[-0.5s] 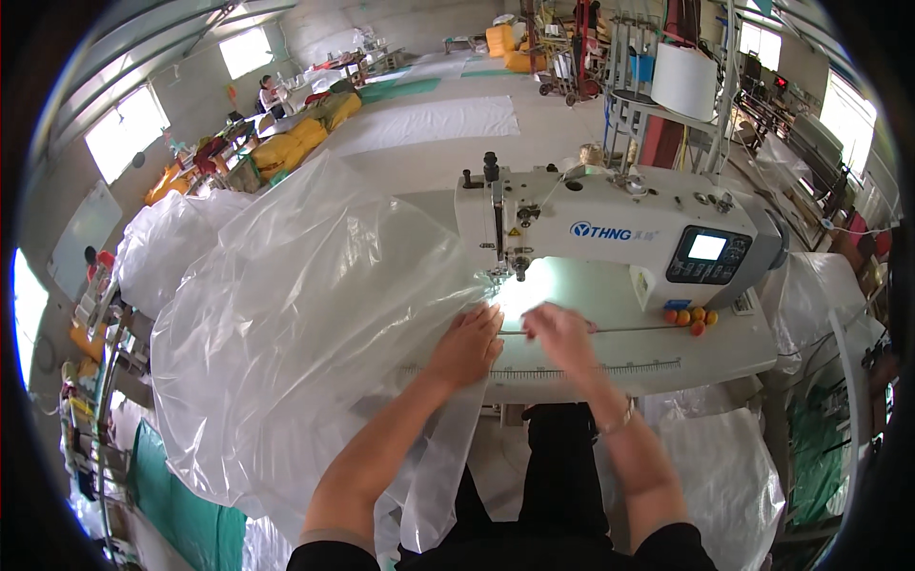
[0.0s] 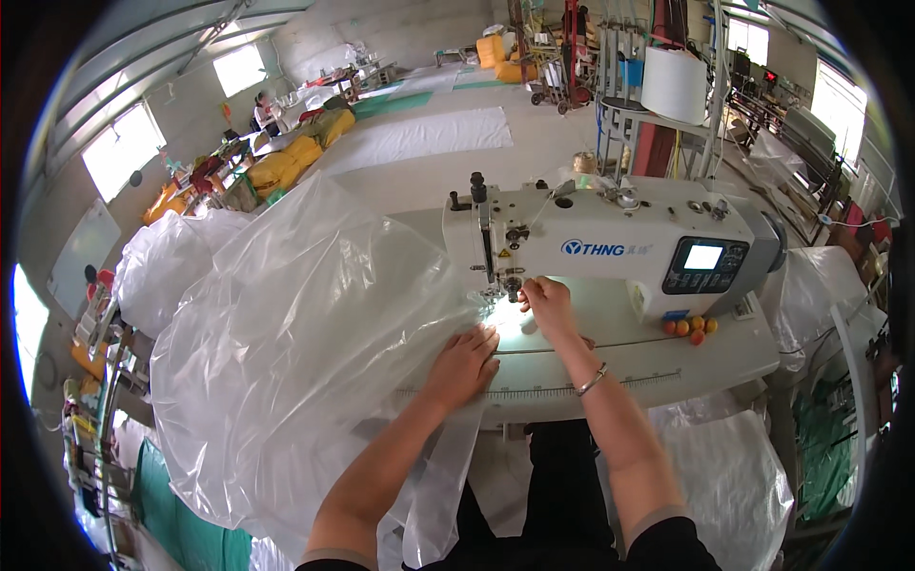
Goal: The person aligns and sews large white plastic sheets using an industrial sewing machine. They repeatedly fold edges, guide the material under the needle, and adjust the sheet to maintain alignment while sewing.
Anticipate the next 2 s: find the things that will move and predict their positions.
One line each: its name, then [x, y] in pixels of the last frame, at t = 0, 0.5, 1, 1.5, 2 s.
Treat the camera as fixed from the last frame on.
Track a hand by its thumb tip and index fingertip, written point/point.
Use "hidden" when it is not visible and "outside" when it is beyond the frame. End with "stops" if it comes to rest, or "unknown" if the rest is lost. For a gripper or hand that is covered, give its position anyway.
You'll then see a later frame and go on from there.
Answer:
large translucent white plastic sheet: [305, 357] [306, 358] [301, 361] [293, 364] [282, 375]
small metal thread snips: hidden hidden hidden [542, 325] [491, 324]
left hand: [495, 362]/[497, 336] [494, 366]/[496, 340] [465, 356]/[472, 340] [449, 323]/[454, 309] [421, 340]/[418, 339]
right hand: [525, 280]/[522, 294] [523, 279]/[521, 291] [544, 313]/[555, 312] [547, 338]/[552, 337] [495, 336]/[495, 322]

